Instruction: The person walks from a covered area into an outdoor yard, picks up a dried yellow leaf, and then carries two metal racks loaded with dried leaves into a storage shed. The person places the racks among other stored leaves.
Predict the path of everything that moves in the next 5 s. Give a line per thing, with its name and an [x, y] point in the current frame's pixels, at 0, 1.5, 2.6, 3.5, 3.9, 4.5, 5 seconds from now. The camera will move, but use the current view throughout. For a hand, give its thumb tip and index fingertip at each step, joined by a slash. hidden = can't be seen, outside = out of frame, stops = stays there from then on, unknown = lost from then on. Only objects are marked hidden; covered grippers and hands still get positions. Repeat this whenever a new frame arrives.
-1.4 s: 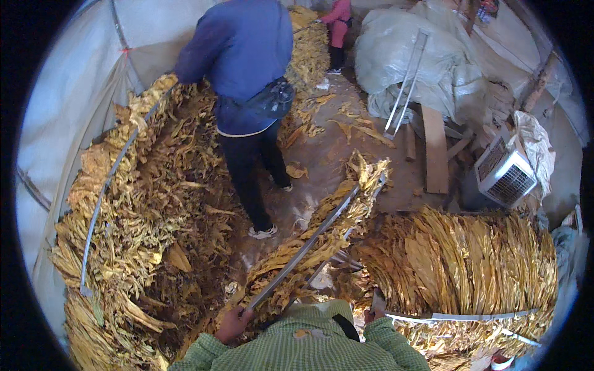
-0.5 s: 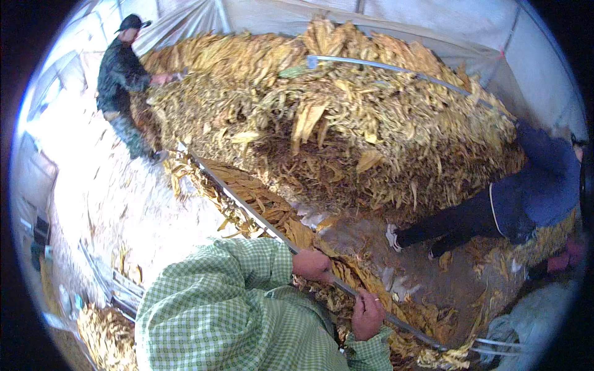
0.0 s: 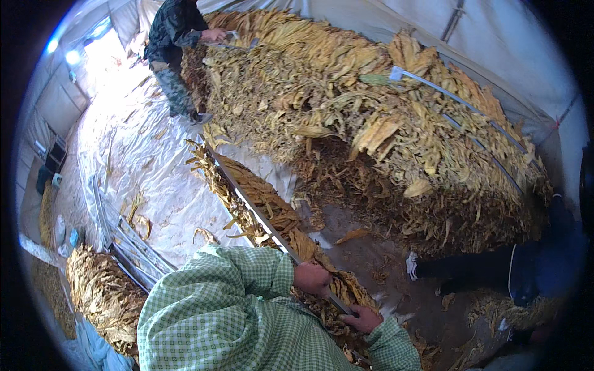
metal rack loaded with dried leaves: [290, 243] [213, 210] [178, 182] [175, 166] [182, 166] [174, 173] [169, 174]
left hand: [325, 297]/[321, 287] [211, 228]/[204, 224] [159, 210]/[154, 210] [152, 187]/[147, 187] [151, 181]/[148, 180] [154, 183]/[152, 181] [154, 184]/[153, 183]
right hand: [342, 315]/[345, 316] [259, 231]/[266, 229] [190, 195]/[195, 191] [183, 180]/[187, 178] [193, 185]/[197, 182] [215, 195]/[217, 192] [214, 194]/[217, 191]

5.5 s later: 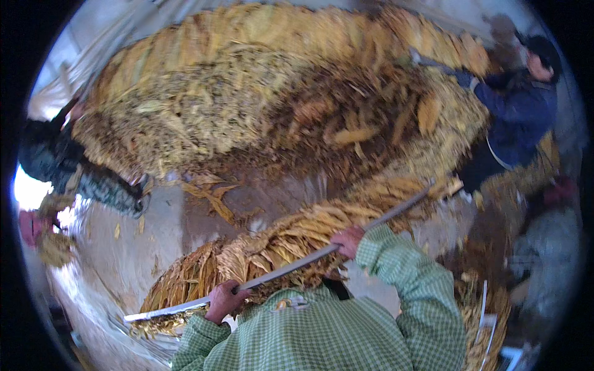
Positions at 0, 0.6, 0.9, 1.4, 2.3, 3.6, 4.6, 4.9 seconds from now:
metal rack loaded with dried leaves: [283, 252] [287, 225] [291, 232] [301, 237] outside [291, 77] [294, 54] [289, 61]
left hand: [251, 294]/[238, 293] [223, 282]/[212, 283] [242, 282]/[228, 279] [250, 279]/[232, 275] unknown
right hand: [339, 250]/[337, 246] [324, 246]/[318, 241] [345, 244]/[337, 237] [370, 246]/[361, 233] unknown

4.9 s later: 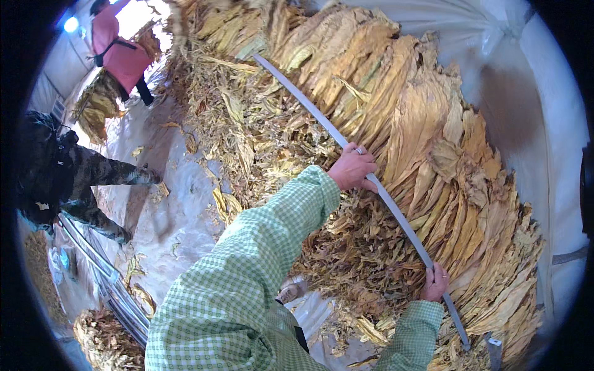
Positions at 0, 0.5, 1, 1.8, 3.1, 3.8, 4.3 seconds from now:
metal rack loaded with dried leaves: [413, 185] [402, 155] [421, 140] [421, 140] [421, 140] [421, 140] hidden
left hand: [375, 192]/[371, 172] [200, 323]/[197, 318] [187, 316]/[188, 314] [180, 302]/[182, 302] [150, 243]/[156, 247] [158, 276]/[161, 277] [173, 274]/[175, 271]
right hand: [431, 272]/[437, 266] [435, 266]/[440, 260] [274, 239]/[275, 234] [249, 142]/[253, 131] [219, 198]/[220, 197] [204, 239]/[207, 239] [225, 227]/[227, 226]

